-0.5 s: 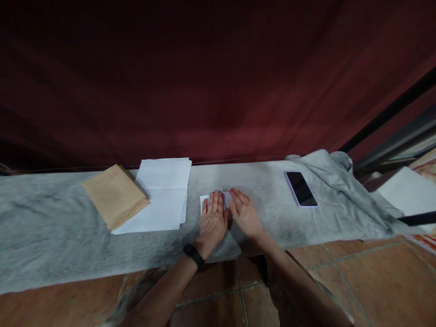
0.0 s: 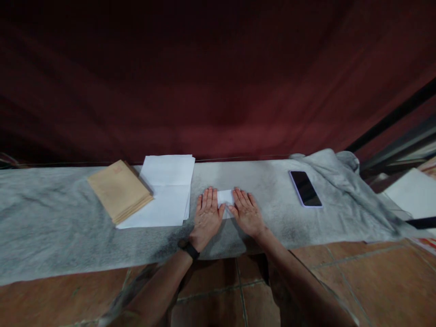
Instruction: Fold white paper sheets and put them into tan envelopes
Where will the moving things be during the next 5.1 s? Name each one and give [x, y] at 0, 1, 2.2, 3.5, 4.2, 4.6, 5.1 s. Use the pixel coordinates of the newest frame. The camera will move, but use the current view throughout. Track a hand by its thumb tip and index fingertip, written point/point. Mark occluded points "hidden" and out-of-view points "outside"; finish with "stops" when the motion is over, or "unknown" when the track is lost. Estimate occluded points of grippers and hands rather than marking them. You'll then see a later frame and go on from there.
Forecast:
left hand: [222, 205]/[217, 190] [237, 206]/[230, 191] [222, 211]/[213, 196] [237, 211]/[230, 195] [228, 210]/[229, 194] [222, 206]/[216, 191] [228, 207]/[225, 193]
right hand: [231, 208]/[233, 192] [237, 208]/[235, 193] [234, 208]/[236, 194] [241, 212]/[240, 198] [232, 207]/[233, 194] [234, 203]/[238, 190] [238, 219]/[238, 203]

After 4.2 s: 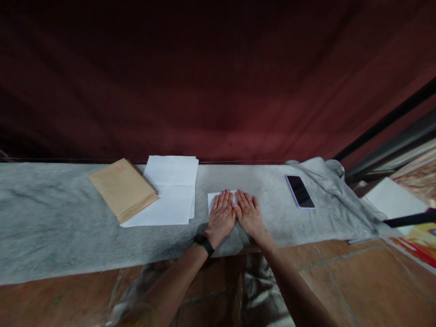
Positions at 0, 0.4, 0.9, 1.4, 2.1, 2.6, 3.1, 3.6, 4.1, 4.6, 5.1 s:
small folded white paper: [225, 204] [226, 204] [227, 204] [226, 204] [226, 210] [239, 196] [234, 200] [230, 203] stops
left hand: [232, 210]/[233, 195] [227, 206]/[220, 192] [232, 207]/[229, 194] [238, 206]/[235, 193] [218, 199]/[222, 199] [215, 186]/[221, 190] unknown
right hand: [236, 207]/[236, 195] [238, 204]/[240, 192] [242, 218]/[241, 204] [245, 224]/[241, 211] [245, 230]/[242, 212] [242, 209]/[236, 209] [233, 217]/[227, 220] [225, 199]/[220, 191] [227, 204]/[227, 192] [238, 207]/[241, 193] [234, 206]/[234, 192]

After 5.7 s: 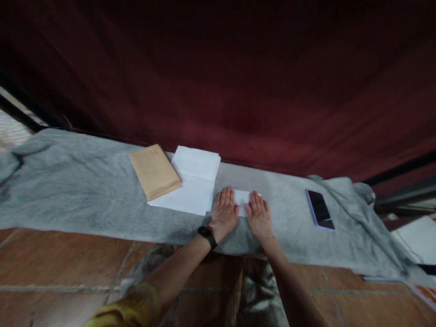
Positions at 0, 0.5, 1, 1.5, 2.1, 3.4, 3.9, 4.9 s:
left hand: [237, 207]/[232, 192] [239, 208]/[230, 192] [236, 208]/[231, 194] [234, 208]/[231, 195] [233, 208]/[231, 195] [234, 208]/[231, 195] [242, 211]/[243, 196] [250, 219]/[249, 203]
right hand: [247, 208]/[251, 196] [249, 208]/[254, 196] [249, 207]/[255, 195] [250, 207]/[254, 196] [249, 207]/[254, 196] [250, 207]/[255, 195] [246, 204]/[243, 193] [256, 216]/[259, 202]

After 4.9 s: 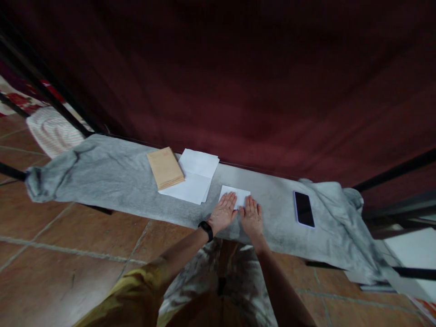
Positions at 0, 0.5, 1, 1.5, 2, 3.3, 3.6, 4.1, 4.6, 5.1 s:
small folded white paper: [235, 199] [235, 197] [235, 198] [235, 197] [235, 198] [244, 201] [236, 205] stops
left hand: [236, 211]/[237, 198] [232, 204]/[234, 193] [228, 198]/[227, 187] [227, 199]/[224, 187] [227, 206]/[226, 195] [228, 200]/[226, 198] [224, 206]/[225, 195] [232, 207]/[235, 196] [230, 208]/[227, 195] [246, 222]/[247, 206]
right hand: [242, 210]/[247, 199] [235, 202]/[236, 192] [240, 200]/[245, 191] [247, 204]/[252, 195] [243, 214]/[248, 204] [247, 209]/[240, 208] [239, 219]/[232, 221] [238, 209]/[238, 198] [241, 211]/[244, 200] [245, 216]/[245, 202]

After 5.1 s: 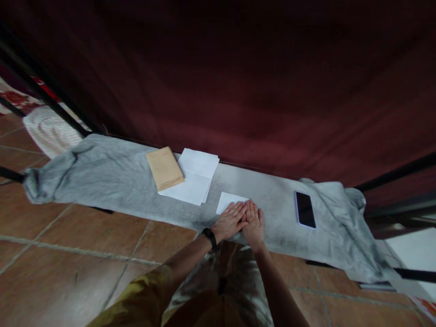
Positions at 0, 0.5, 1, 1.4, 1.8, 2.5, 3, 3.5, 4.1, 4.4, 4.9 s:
left hand: [246, 223]/[247, 207] [246, 224]/[245, 206] [232, 208]/[229, 195] [232, 208]/[228, 194] [250, 215]/[251, 205] [230, 206]/[228, 193] [235, 213]/[241, 202] [227, 206]/[225, 195] [237, 209]/[234, 196] [229, 208]/[227, 195] [229, 209]/[226, 195]
right hand: [246, 217]/[245, 203] [245, 217]/[245, 203] [245, 214]/[248, 202] [243, 221]/[248, 209] [244, 223]/[246, 211] [243, 222]/[248, 210] [237, 210]/[238, 199] [245, 211]/[248, 200] [245, 212]/[248, 201] [246, 212]/[248, 201] [244, 219]/[247, 207]

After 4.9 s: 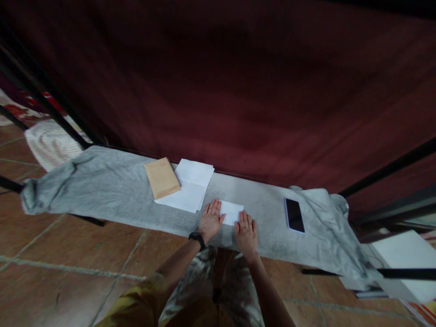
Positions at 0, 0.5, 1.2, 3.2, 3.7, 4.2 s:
left hand: [224, 215]/[221, 203] [234, 217]/[236, 207] [235, 219]/[233, 206] [223, 202]/[224, 207] [223, 214]/[223, 204] [220, 209]/[225, 199]
right hand: [238, 225]/[240, 213] [238, 225]/[241, 213] [239, 226]/[242, 214] [238, 226]/[237, 217] [239, 222]/[232, 223] [234, 217]/[234, 208]

